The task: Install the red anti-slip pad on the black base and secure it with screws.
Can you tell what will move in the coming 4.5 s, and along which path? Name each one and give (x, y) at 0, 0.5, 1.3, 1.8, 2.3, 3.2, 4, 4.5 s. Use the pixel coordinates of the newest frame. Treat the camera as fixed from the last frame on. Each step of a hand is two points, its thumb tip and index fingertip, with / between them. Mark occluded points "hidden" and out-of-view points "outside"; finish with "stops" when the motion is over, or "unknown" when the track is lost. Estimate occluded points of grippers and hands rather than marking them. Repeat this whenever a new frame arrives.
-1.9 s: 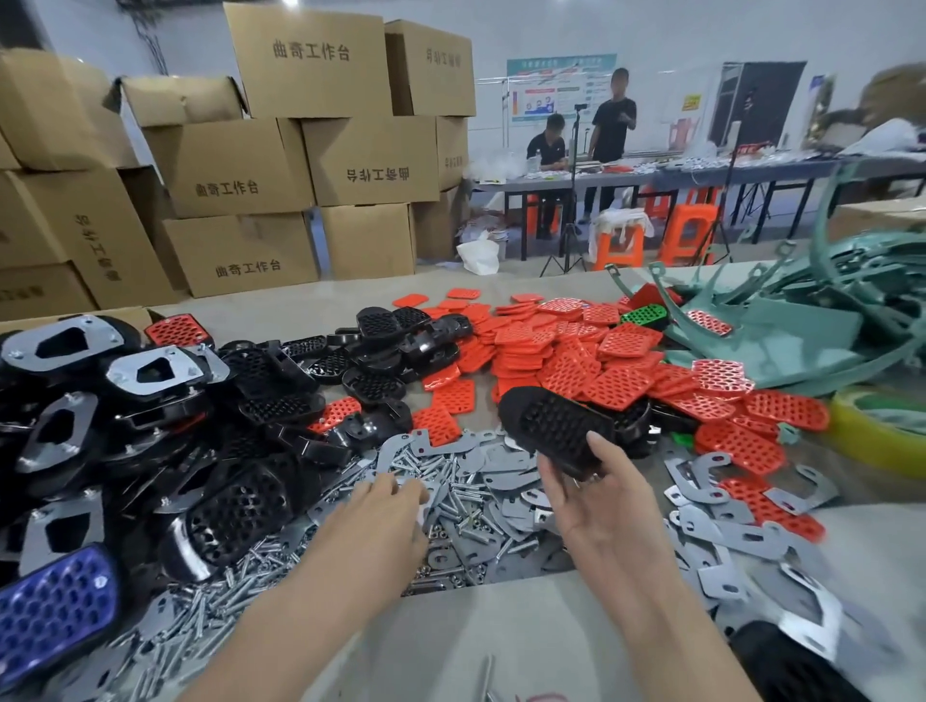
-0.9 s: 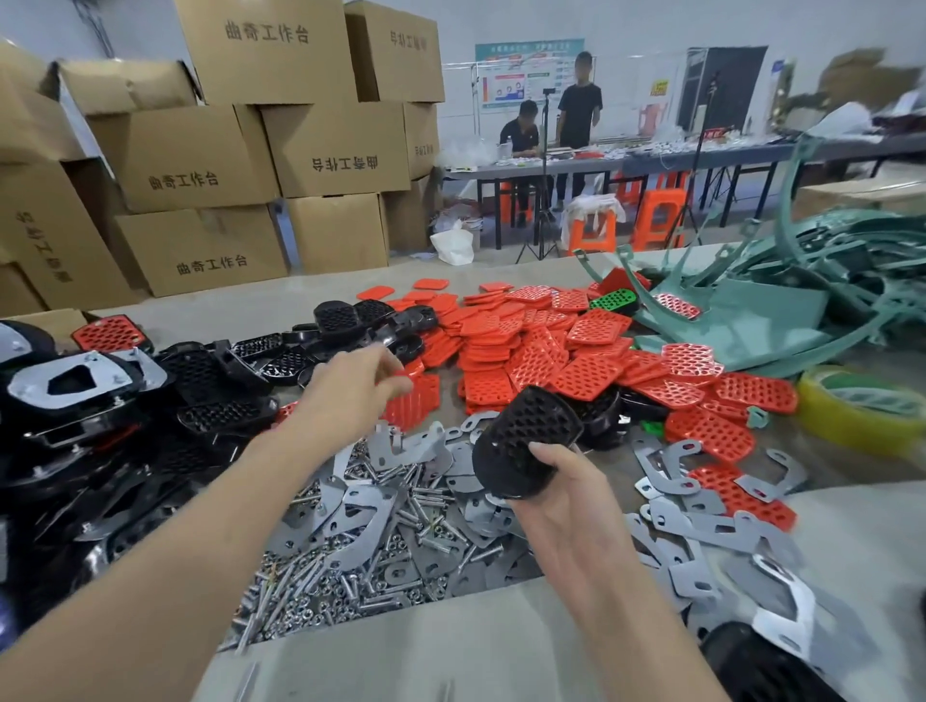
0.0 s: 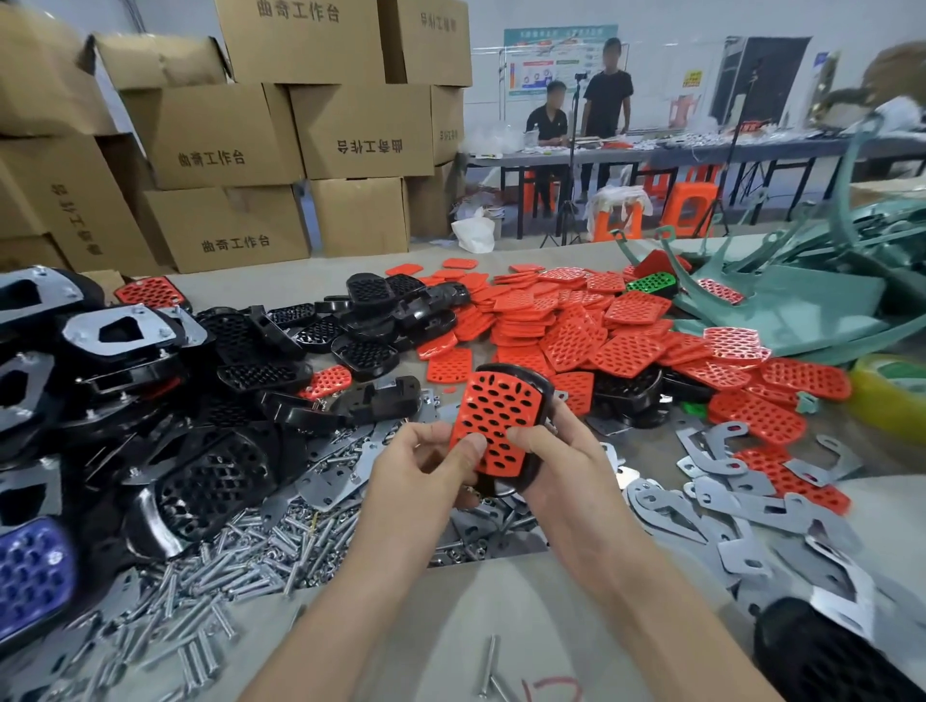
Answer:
black plastic pedal base: (509, 428) (501, 457) (495, 447) (496, 456) (492, 456) (508, 435) (522, 450) (489, 459)
red perforated anti-slip pad: (495, 421) (496, 422) (486, 434) (491, 438) (485, 456) (424, 407) (490, 426) (487, 443)
left hand: (477, 436)/(463, 438) (475, 418)/(455, 446) (462, 431)/(452, 447) (471, 428)/(453, 431) (487, 446)/(463, 416) (433, 434)/(436, 428) (496, 453)/(485, 446) (451, 404)/(451, 395)
right hand: (504, 438)/(494, 399) (509, 413)/(489, 397) (527, 394)/(489, 398) (504, 400)/(478, 404) (503, 399)/(479, 402) (536, 404)/(510, 394) (527, 397)/(500, 393) (512, 399)/(480, 398)

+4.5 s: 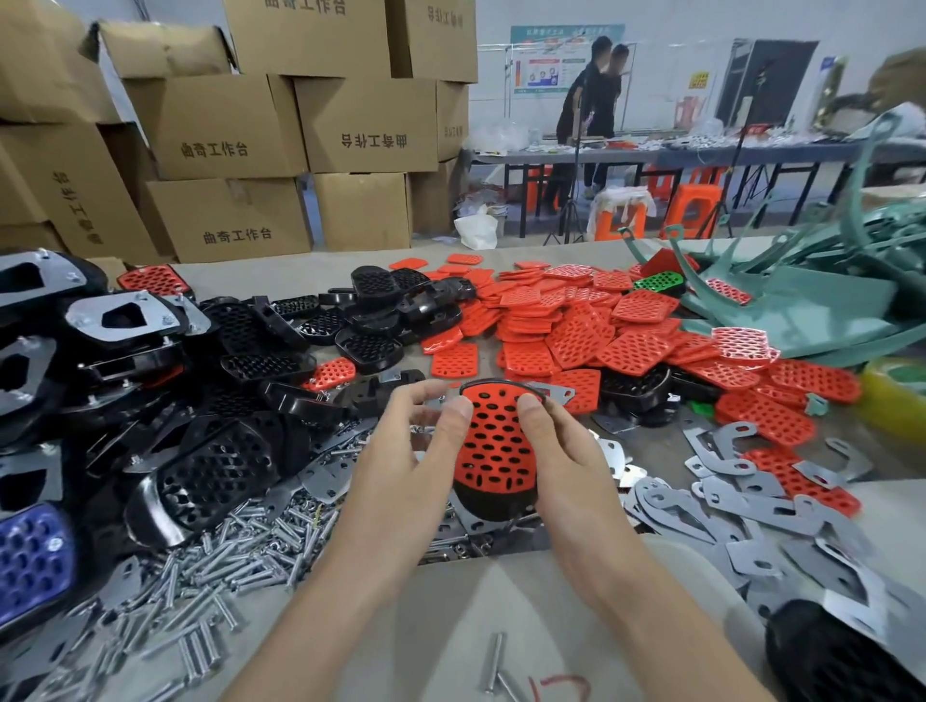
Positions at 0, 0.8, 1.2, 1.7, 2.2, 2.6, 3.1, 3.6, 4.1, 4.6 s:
black plastic pedal base: (498, 453) (492, 469) (481, 464) (471, 449) (474, 426) (484, 417) (473, 413) (531, 398) (543, 403) (503, 404)
red perforated anti-slip pad: (496, 437) (491, 452) (480, 444) (468, 431) (474, 409) (484, 400) (473, 397) (530, 381) (542, 388) (497, 389)
left hand: (461, 396)/(461, 388) (452, 397)/(476, 411) (439, 393)/(464, 404) (441, 396)/(472, 424) (466, 424)/(482, 418) (462, 446)/(470, 407) (452, 444)/(483, 408) (425, 428)/(442, 427) (453, 471)/(459, 472) (473, 441)/(470, 444)
right hand: (522, 393)/(489, 392) (504, 400)/(470, 405) (500, 405)/(466, 414) (482, 424)/(460, 423) (484, 432)/(471, 413) (496, 443)/(474, 407) (488, 450)/(466, 402) (541, 406)/(526, 384) (521, 438)/(528, 388) (486, 446)/(500, 372)

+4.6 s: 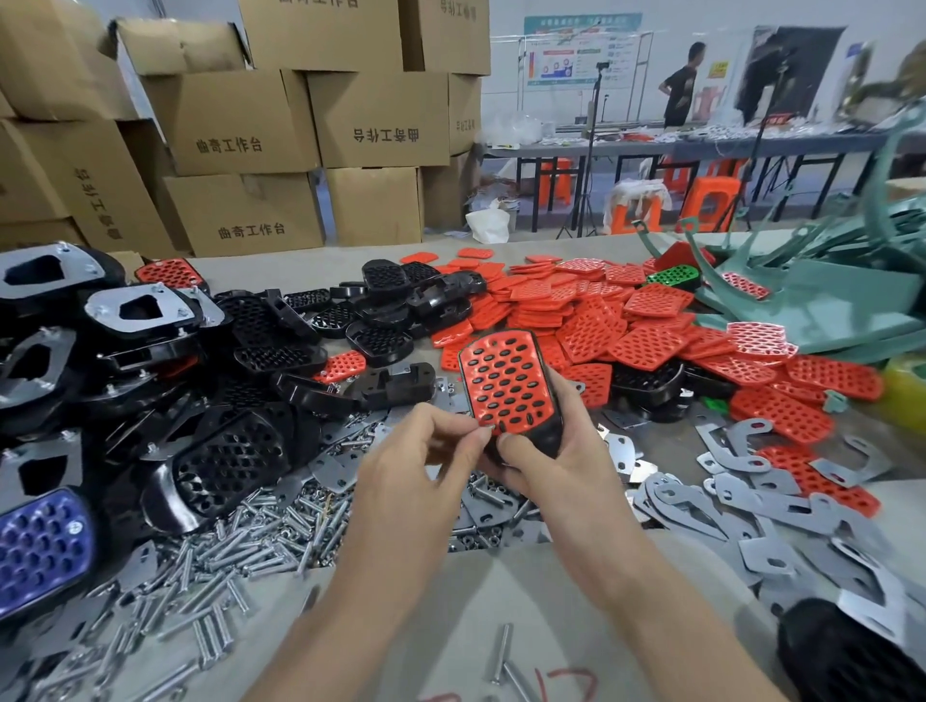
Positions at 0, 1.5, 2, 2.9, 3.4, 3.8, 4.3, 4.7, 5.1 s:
black plastic pedal base: (512, 397) (493, 396) (511, 401) (488, 423) (477, 428) (478, 430) (474, 430) (461, 429) (456, 451)
red perforated anti-slip pad: (506, 382) (481, 384) (498, 391) (462, 405) (449, 406) (449, 406) (442, 410) (435, 421) (433, 455)
left hand: (482, 433)/(479, 437) (420, 396)/(423, 403) (337, 445)/(366, 412) (470, 417)/(468, 418) (466, 421)/(462, 428) (471, 425)/(465, 428) (473, 434)/(453, 445) (464, 422)/(410, 389) (456, 423)/(452, 413)
right hand: (494, 438)/(510, 365) (490, 438)/(500, 372) (508, 423)/(523, 381) (470, 453)/(476, 399) (462, 465)/(462, 394) (462, 469)/(458, 397) (465, 466)/(462, 393) (463, 466)/(452, 391) (463, 470)/(443, 398)

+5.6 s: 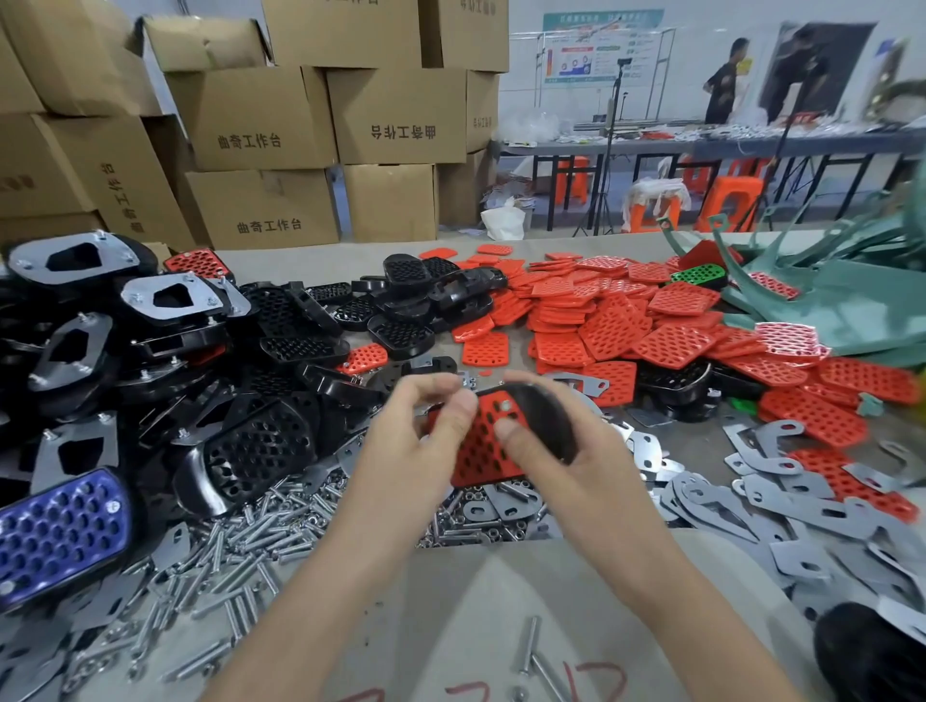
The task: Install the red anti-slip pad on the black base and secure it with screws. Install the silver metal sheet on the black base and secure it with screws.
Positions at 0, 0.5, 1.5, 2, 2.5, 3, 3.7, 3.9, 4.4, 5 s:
black plastic pedal base: (506, 431) (573, 407) (535, 413) (525, 415) (524, 401) (586, 414) (586, 404) (588, 405) (591, 402) (579, 407)
red perforated anti-slip pad: (485, 439) (557, 405) (517, 418) (505, 419) (522, 417) hidden hidden hidden hidden hidden
silver L-shaped metal sheet: hidden hidden hidden hidden hidden hidden hidden (429, 444) (437, 445) (433, 415)
small silver screw: (503, 407) (592, 382) (540, 384) (536, 382) (568, 376) (593, 371) (587, 361) (587, 365) (592, 362) (574, 367)
small silver screw: hidden hidden (473, 431) (504, 428) (532, 426) (558, 424) (553, 438) (555, 440) (554, 438) (542, 442)
left hand: (468, 391)/(470, 383) (459, 481)/(476, 456) (470, 433)/(473, 438) (490, 422)/(488, 411) (498, 443)/(500, 416) (424, 409)/(432, 389) (476, 465)/(481, 450) (469, 508)/(486, 491) (454, 468)/(434, 438) (394, 392)/(394, 403)
right hand: (498, 423)/(492, 387) (563, 405)/(566, 379) (517, 428)/(547, 359) (507, 428)/(538, 357) (544, 383)/(498, 393) (568, 414)/(558, 391) (569, 409)/(568, 371) (569, 409)/(572, 374) (571, 410)/(574, 379) (561, 422)/(556, 384)

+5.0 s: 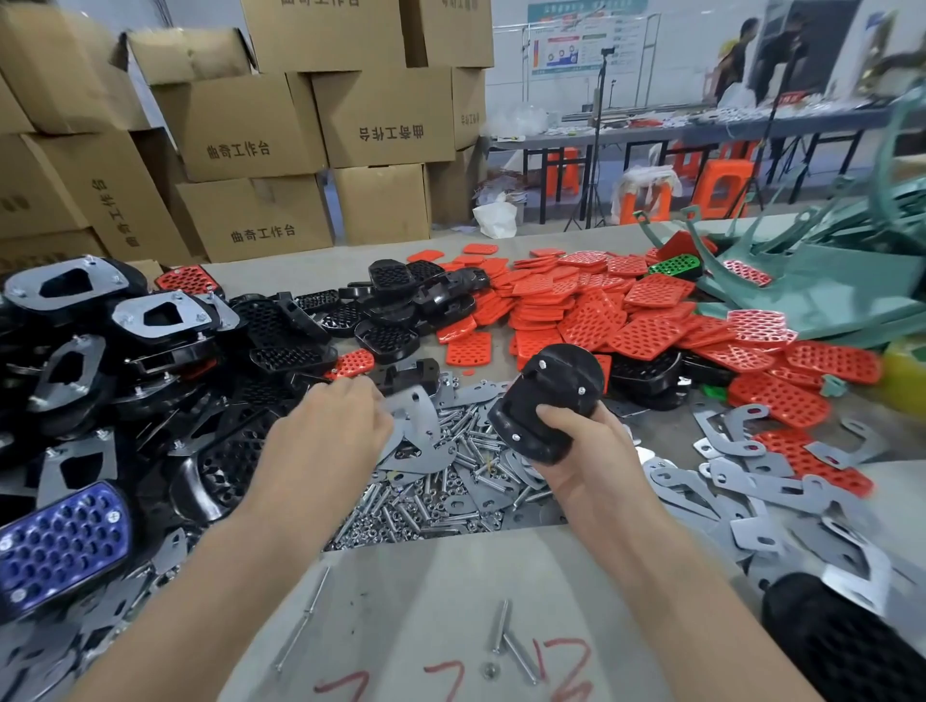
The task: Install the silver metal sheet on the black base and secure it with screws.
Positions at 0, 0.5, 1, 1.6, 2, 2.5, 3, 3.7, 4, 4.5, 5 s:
black plastic pedal base: (548, 402) (522, 413) (506, 421) (501, 422) (497, 427) (494, 426) (479, 427) stops
silver L-shaped metal sheet: (409, 417) (473, 384) (482, 407) (480, 413) (480, 419) (476, 413) (460, 405) (463, 410) (463, 407) (464, 402) (459, 413)
small silver screw: (582, 389) (548, 396) (518, 394) (515, 405) (513, 405) (512, 400) (497, 404) (498, 418) (496, 414) (500, 413) (503, 410)
small silver screw: (543, 365) hidden hidden (476, 393) (473, 396) (472, 391) (459, 385) (458, 396) (456, 392) (459, 388) (463, 389)
small silver screw: (515, 437) hidden hidden hidden (479, 484) hidden hidden hidden hidden hidden (447, 480)
left hand: (372, 397)/(373, 407) (451, 396)/(468, 408) (461, 416)/(476, 423) (460, 420)/(466, 429) (461, 426)/(463, 444) (458, 416)/(460, 436) (435, 395)/(435, 426) (440, 397)/(438, 438) (435, 394)/(433, 435) (447, 397)/(436, 429) (450, 424)/(467, 404)
right hand: (532, 417)/(527, 382) (514, 441)/(498, 398) (493, 438)/(475, 414) (493, 444)/(471, 416) (487, 445)/(469, 420) (484, 446)/(469, 413) (458, 441)/(443, 410) (462, 456)/(452, 422) (458, 454)/(448, 421) stops

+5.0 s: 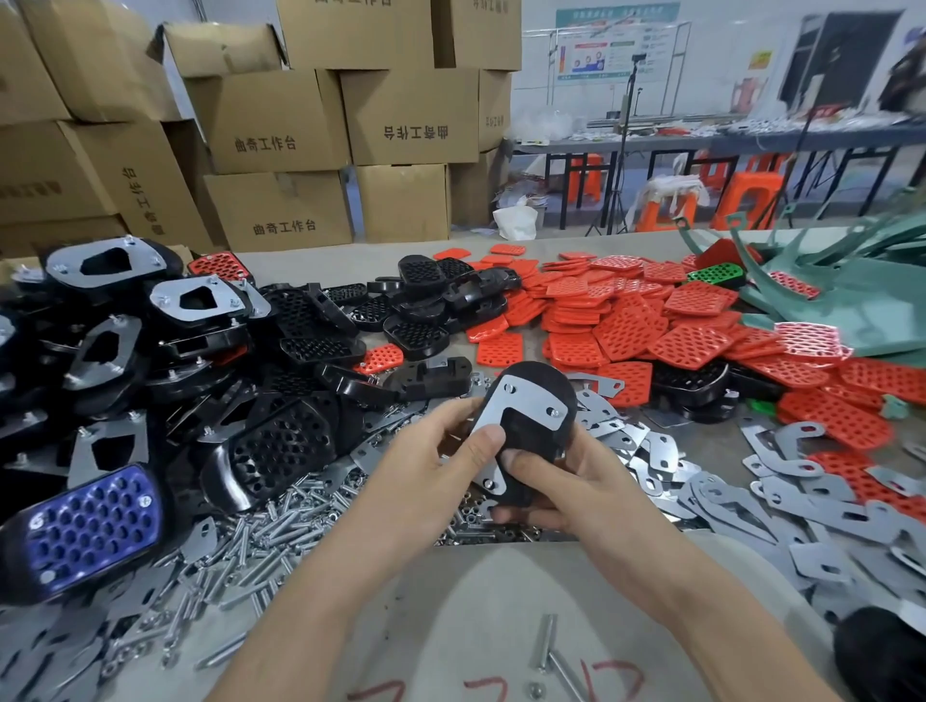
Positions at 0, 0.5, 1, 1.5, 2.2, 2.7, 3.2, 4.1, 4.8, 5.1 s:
black plastic pedal base: (524, 431) (527, 436) (552, 428) (579, 426) (567, 424) (601, 405) (625, 398) (606, 405) (592, 406) (567, 412)
silver L-shaped metal sheet: (508, 412) (508, 420) (534, 412) (567, 404) (550, 405) (590, 383) (612, 375) (591, 382) (576, 383) (550, 389)
silver L-shaped metal sheet: hidden hidden hidden hidden (443, 409) (422, 438) hidden hidden hidden hidden
small silver screw: (553, 412) (555, 421) (586, 414) (623, 413) (598, 408) (641, 396) (664, 393) (641, 394) (624, 392) (584, 396)
small silver screw: (511, 388) (509, 401) (544, 386) (585, 380) (565, 382) (613, 365) (638, 357) (613, 364) (597, 364) (559, 372)
small silver screw: (491, 482) (501, 494) (521, 477) (544, 450) (528, 450) (554, 420) (576, 409) (560, 423) (550, 425) (519, 441)
left hand: (496, 424)/(515, 404) (498, 439)/(509, 413) (494, 413)/(499, 379) (475, 467)/(470, 438) (422, 393)/(432, 395) (392, 411)/(394, 395) (554, 502)/(519, 456) (496, 481)/(507, 450) (468, 389)/(476, 397) (521, 396)/(520, 403)
right hand: (502, 454)/(490, 426) (519, 421)/(497, 401) (544, 410)/(524, 400) (578, 397)/(558, 393) (572, 452)/(535, 406) (595, 431)/(586, 383) (622, 424)/(593, 387) (606, 431)/(586, 386) (583, 438)/(570, 388) (551, 446)/(537, 395)

